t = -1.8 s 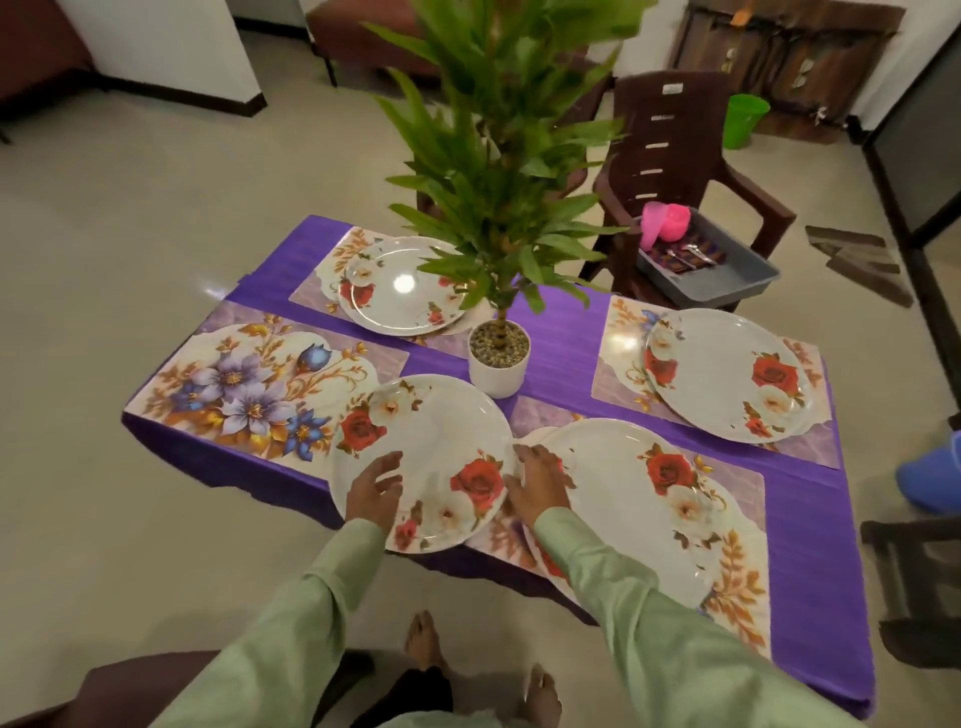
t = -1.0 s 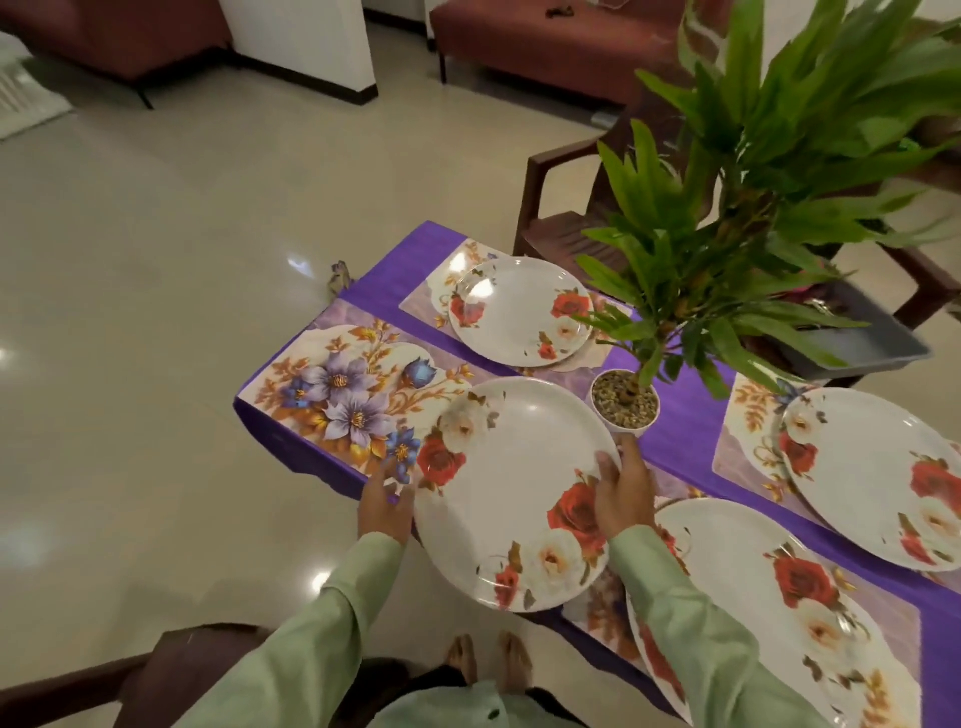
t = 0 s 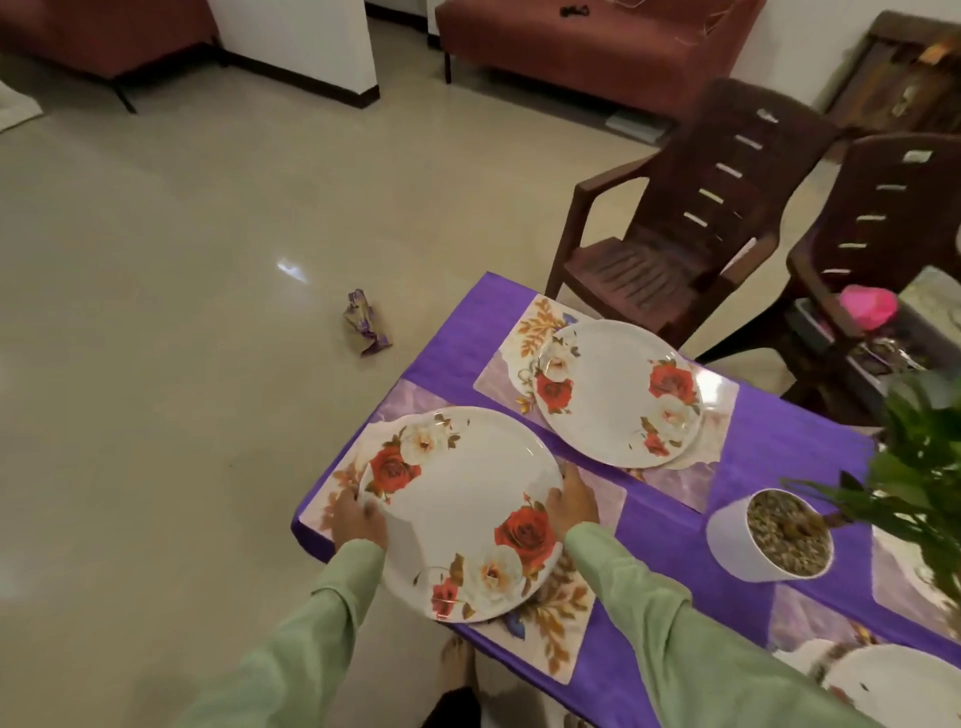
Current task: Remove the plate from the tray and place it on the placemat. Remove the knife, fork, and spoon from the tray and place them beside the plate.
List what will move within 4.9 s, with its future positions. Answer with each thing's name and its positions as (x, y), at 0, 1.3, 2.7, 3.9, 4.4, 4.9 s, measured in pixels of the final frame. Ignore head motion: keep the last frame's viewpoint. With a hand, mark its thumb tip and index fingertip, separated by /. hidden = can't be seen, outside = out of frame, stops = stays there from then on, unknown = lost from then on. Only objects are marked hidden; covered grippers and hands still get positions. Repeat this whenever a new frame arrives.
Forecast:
white plate with red roses: (461, 513) (486, 483) stops
left hand: (365, 505)/(358, 491) outside outside outside outside (892, 345)/(882, 335)
right hand: (561, 495)/(557, 463) outside outside outside outside (847, 355)/(849, 351)

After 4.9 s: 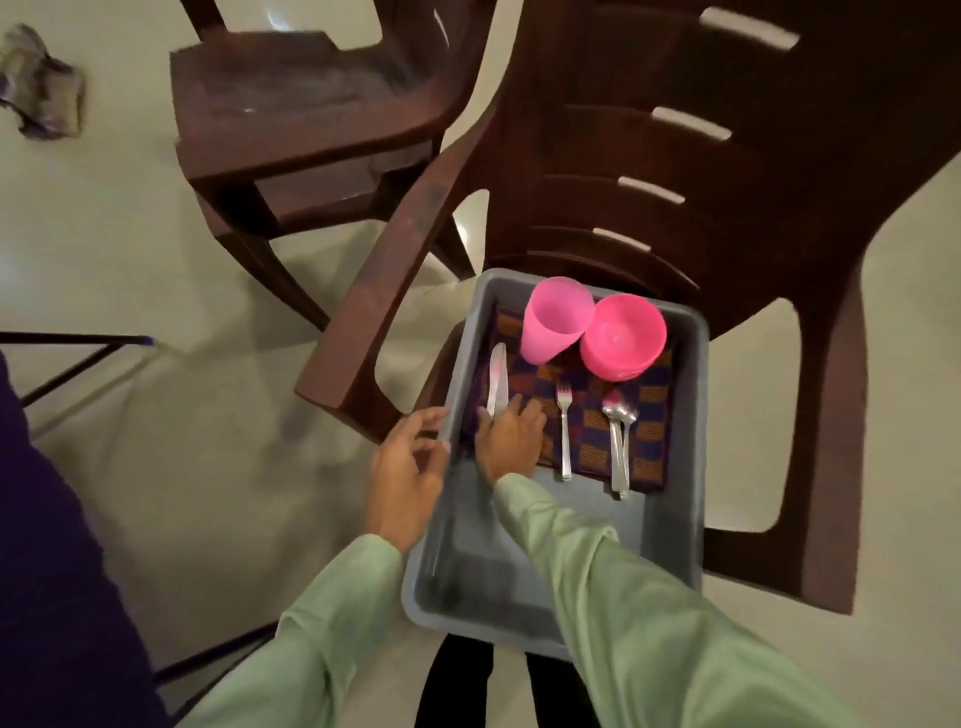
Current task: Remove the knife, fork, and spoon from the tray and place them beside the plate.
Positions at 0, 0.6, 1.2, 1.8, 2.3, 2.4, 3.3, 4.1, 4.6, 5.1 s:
bunch of steel table knives: (497, 387) (500, 404) outside hidden hidden outside outside outside outside outside
left hand: (444, 446)/(447, 415) (441, 453)/(439, 420) outside unknown
right hand: (484, 411)/(520, 403) (498, 416)/(491, 411) outside unknown

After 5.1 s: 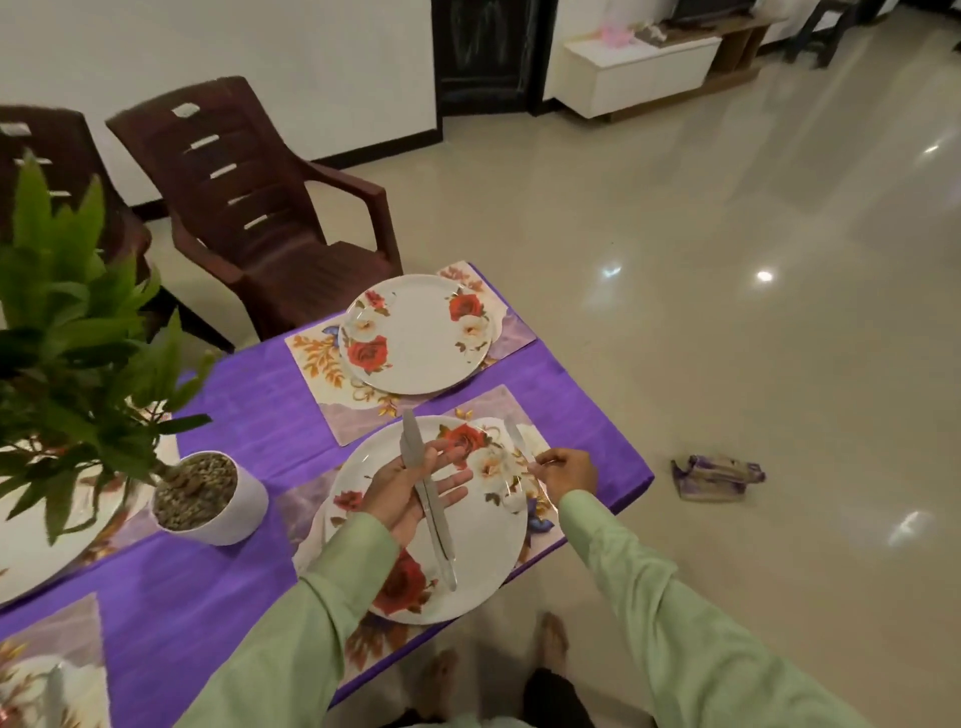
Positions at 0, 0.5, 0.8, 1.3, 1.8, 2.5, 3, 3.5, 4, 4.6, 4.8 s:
steel table knife: hidden hidden hidden hidden hidden (510, 121) (391, 121) (289, 193) (294, 331) (332, 370) (336, 370)
bunch of steel table knives: (428, 498) (472, 493) (477, 472) (561, 378) (645, 275) (522, 186) (443, 180) (366, 222) (369, 278) (385, 282) (384, 282)
left hand: (437, 453)/(449, 448) (473, 449)/(476, 443) (476, 433)/(482, 426) (559, 344)/(558, 344) (627, 247)/(629, 244) (487, 157)/(503, 158) (398, 167)/(406, 167) (325, 230)/(330, 217) (359, 305)/(346, 292) (396, 309)/(379, 304) (398, 310)/(381, 305)
right hand: (525, 470)/(532, 468) (533, 464)/(535, 460) (534, 458)/(536, 455) (600, 353)/(600, 353) (638, 262)/(635, 260) (529, 138)/(531, 137) (407, 130)/(412, 129) (303, 191)/(308, 194) (294, 322)/(297, 310) (318, 354)/(320, 364) (320, 354)/(323, 366)

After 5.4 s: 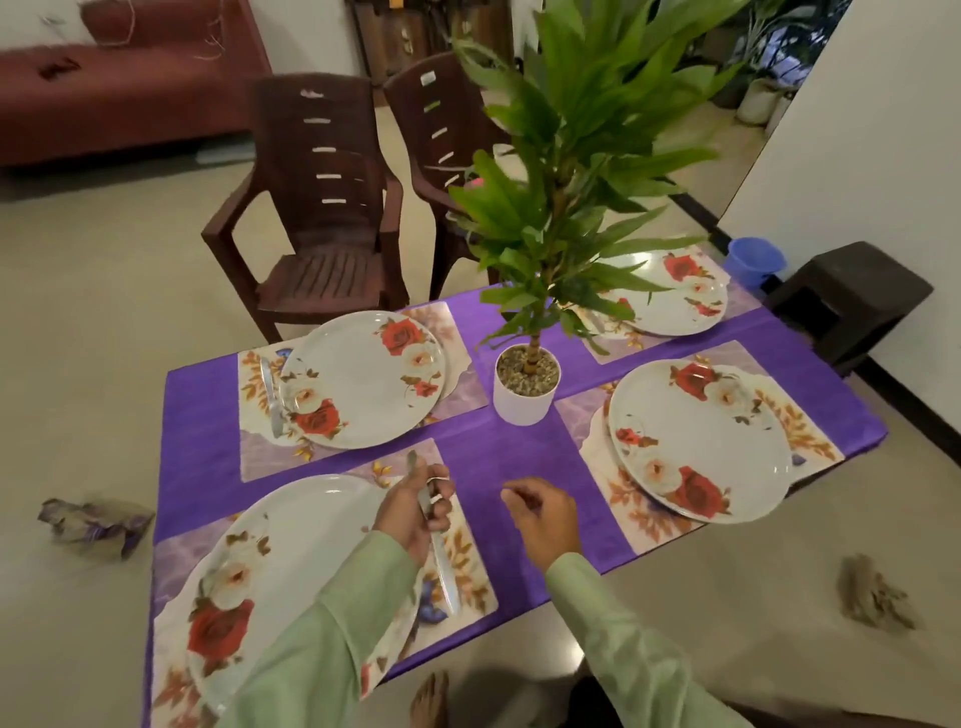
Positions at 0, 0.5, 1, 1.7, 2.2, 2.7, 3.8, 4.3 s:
bunch of steel table knives: (434, 533) (677, 402) (781, 364) (768, 391) (768, 391) (764, 390) hidden hidden
left hand: (424, 457)/(445, 476) (668, 360)/(696, 375) (705, 344)/(714, 355) (731, 354)/(729, 358) (723, 356)/(722, 358) (745, 342)/(746, 345) (827, 225)/(817, 227) (741, 173)/(735, 174)
right hand: (505, 496)/(504, 494) (686, 430)/(694, 439) (794, 392)/(795, 400) (798, 430)/(782, 413) (794, 416)/(772, 389) (782, 400)/(775, 398) (875, 223)/(864, 217) (780, 158)/(771, 154)

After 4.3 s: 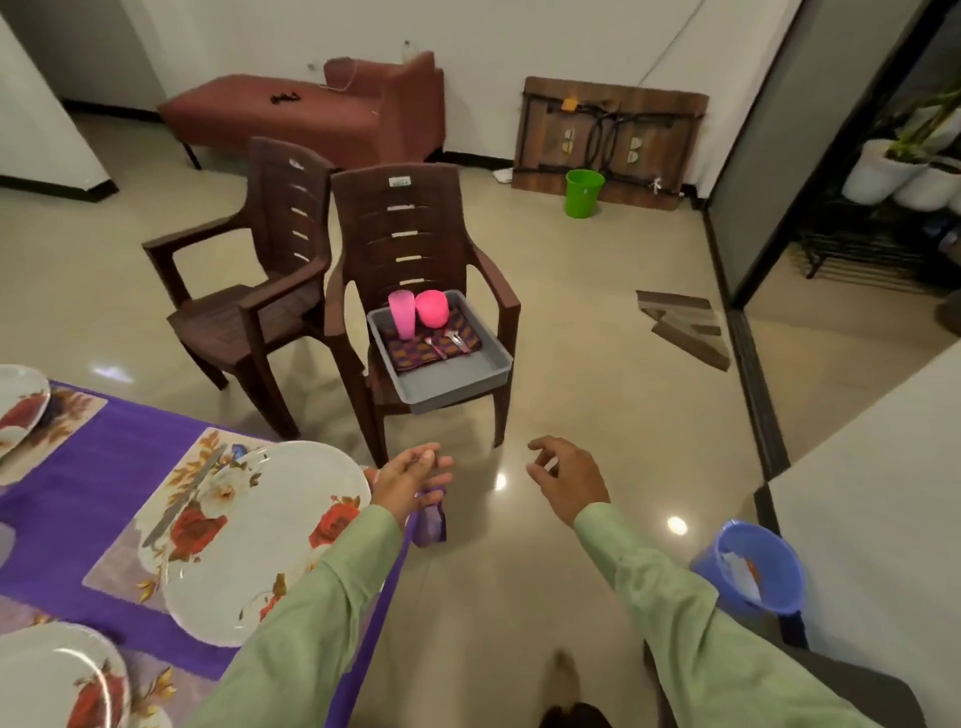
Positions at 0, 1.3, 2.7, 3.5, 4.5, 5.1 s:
bunch of steel forks: (435, 348) (435, 348) (357, 299) (207, 405) (380, 516) (453, 513)
steel fork: hidden hidden hidden hidden (337, 480) (381, 529)
left hand: (429, 457)/(439, 452) (398, 308)/(400, 311) (350, 268)/(352, 271) (168, 378)/(168, 373) (354, 502)/(351, 517) (441, 503)/(440, 521)
right hand: (530, 469)/(526, 454) (439, 324)/(445, 325) (372, 282)/(363, 278) (218, 374)/(219, 365) (350, 462)/(344, 470) (390, 493)/(391, 505)

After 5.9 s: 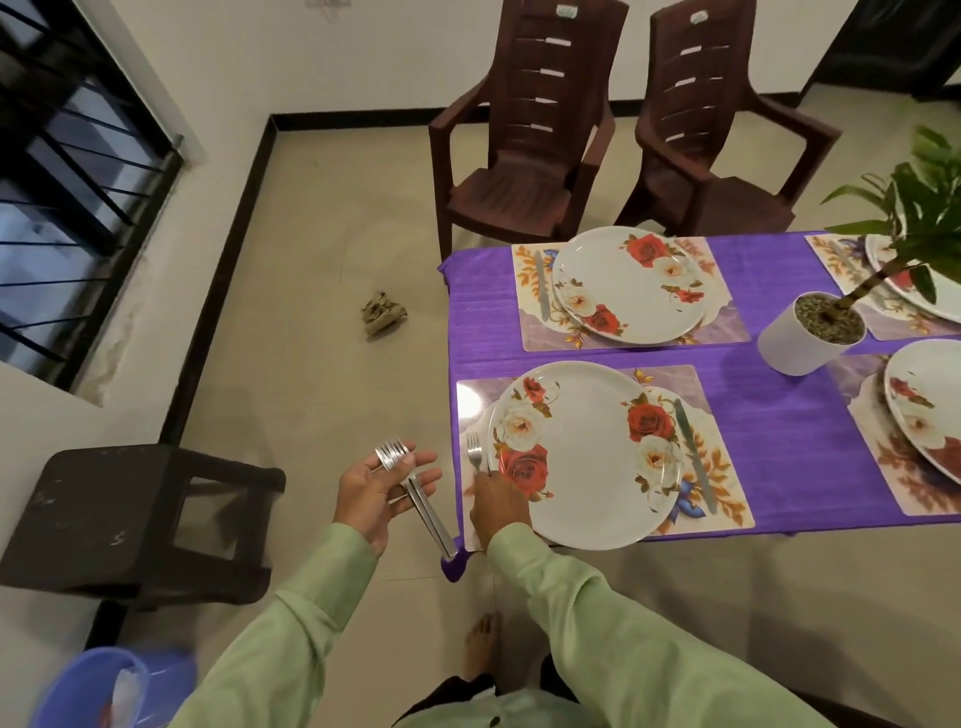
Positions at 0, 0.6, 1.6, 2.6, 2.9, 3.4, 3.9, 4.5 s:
bunch of steel forks: (416, 498) (652, 418) (870, 413) (946, 428) outside outside outside outside
steel fork: hidden hidden (914, 433) (939, 452) hidden hidden hidden hidden
left hand: (411, 458)/(414, 450) (652, 381)/(647, 376) (887, 376)/(876, 373) (958, 389)/(943, 384) outside outside outside outside
right hand: (478, 496)/(478, 483) (659, 424)/(664, 435) (919, 460)/(924, 454) outside outside outside outside outside

